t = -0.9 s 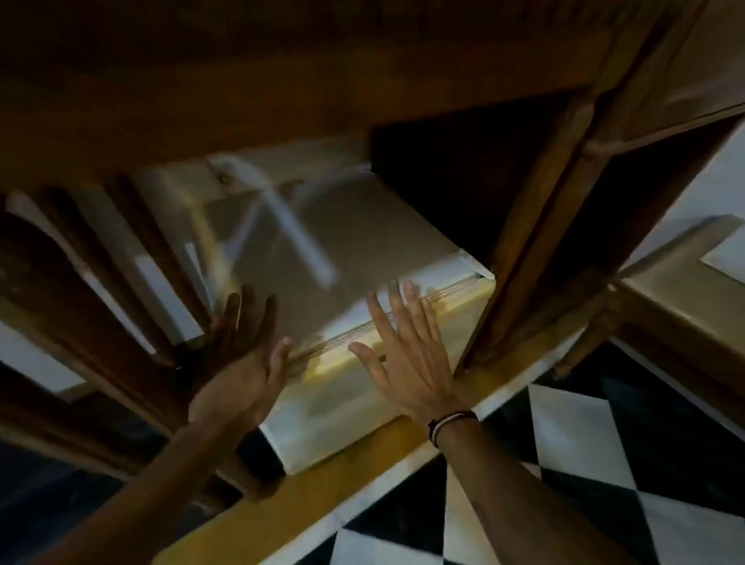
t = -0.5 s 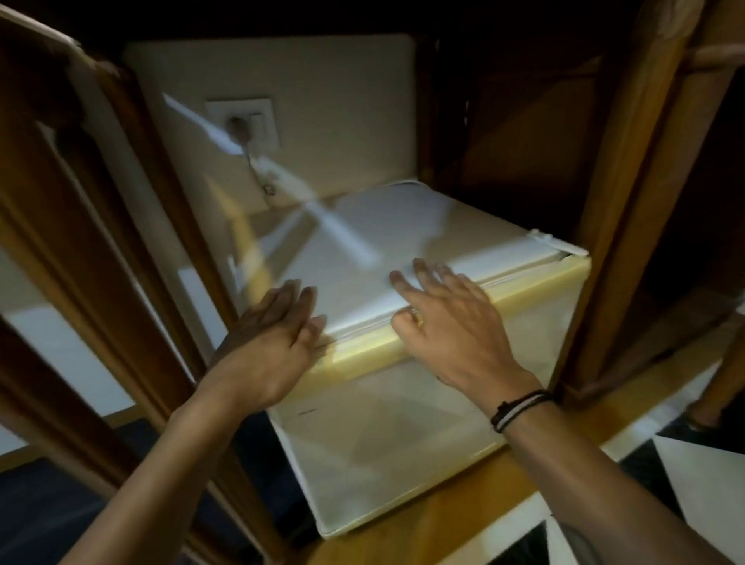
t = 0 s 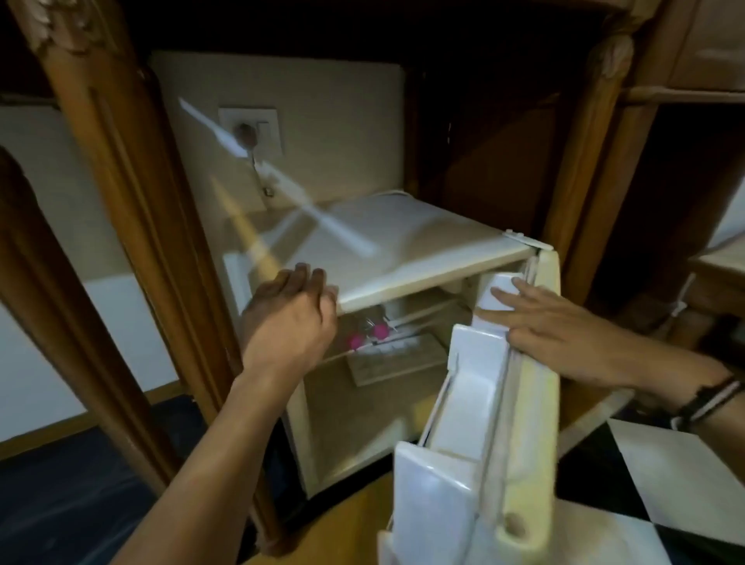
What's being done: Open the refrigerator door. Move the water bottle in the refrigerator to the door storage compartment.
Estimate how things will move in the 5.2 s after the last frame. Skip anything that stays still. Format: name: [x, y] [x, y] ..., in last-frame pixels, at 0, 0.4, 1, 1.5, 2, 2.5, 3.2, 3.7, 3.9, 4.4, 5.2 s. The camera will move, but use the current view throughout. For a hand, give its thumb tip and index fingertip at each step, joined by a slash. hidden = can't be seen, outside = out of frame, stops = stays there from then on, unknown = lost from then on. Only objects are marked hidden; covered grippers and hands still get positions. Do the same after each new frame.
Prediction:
white mini fridge door: [489, 431] [673, 484] [706, 448] stops
clear water bottle with pink cap: hidden outside outside [590, 512] [516, 403] [519, 386] stops
clear water bottle with pink cap: [372, 320] [372, 320] [372, 320] [372, 320] [372, 320] [372, 320] [384, 318] [454, 344] [515, 370] [568, 415] [557, 411]
left hand: [326, 289]/[319, 282] [322, 289]/[306, 302] [322, 285]/[303, 291] [324, 285]/[304, 295] [326, 285]/[306, 293] [313, 283]/[306, 299] [321, 284]/[311, 274] [312, 289]/[308, 297] [309, 297]/[305, 310] [307, 289]/[298, 292] [290, 286]/[292, 290]
right hand: [503, 329]/[478, 304] [617, 360]/[594, 307] [635, 540]/[620, 519] [638, 521]/[623, 482] [528, 359]/[533, 346] [410, 334]/[424, 338] [393, 323]/[394, 325] [472, 314]/[471, 295] [531, 333]/[526, 317] [575, 353]/[573, 350] [397, 348]/[400, 326]

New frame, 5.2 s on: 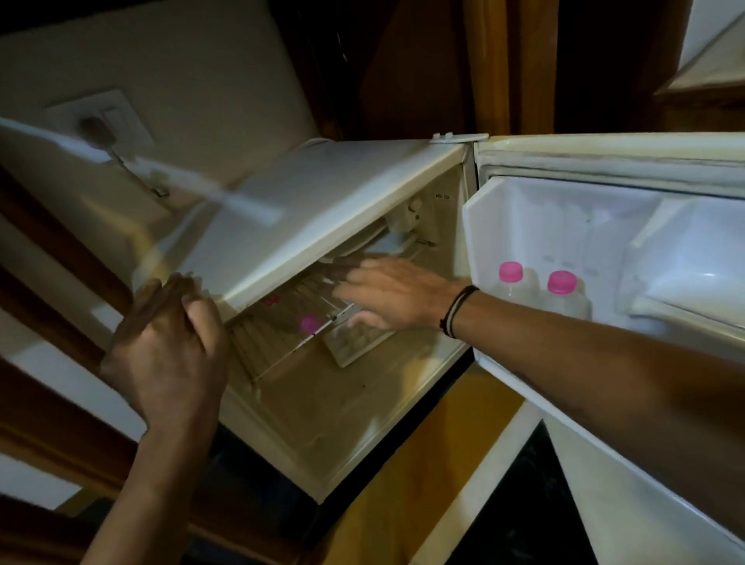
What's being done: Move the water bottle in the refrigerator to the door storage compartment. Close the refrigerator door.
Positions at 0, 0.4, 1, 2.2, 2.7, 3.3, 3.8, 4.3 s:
white mini fridge door: [623, 268] [623, 268] [623, 268] [623, 268] [623, 268] outside [622, 417] [377, 407]
clear water bottle with pink cap: [285, 308] [289, 307] [326, 301] [607, 395] [604, 391] [601, 385] [601, 385] hidden
left hand: [170, 300]/[188, 301] [174, 300]/[184, 286] [180, 295]/[198, 290] [191, 299]/[209, 307] [180, 302]/[197, 316] [181, 300]/[207, 319] [171, 301]/[204, 313] [169, 278]/[182, 319]
right hand: [350, 320]/[348, 294] [301, 344]/[300, 304] [366, 309]/[358, 302] [570, 323]/[555, 316] [577, 320]/[555, 306] [652, 213]/[625, 175] [536, 254]/[503, 234] [320, 253]/[314, 220]

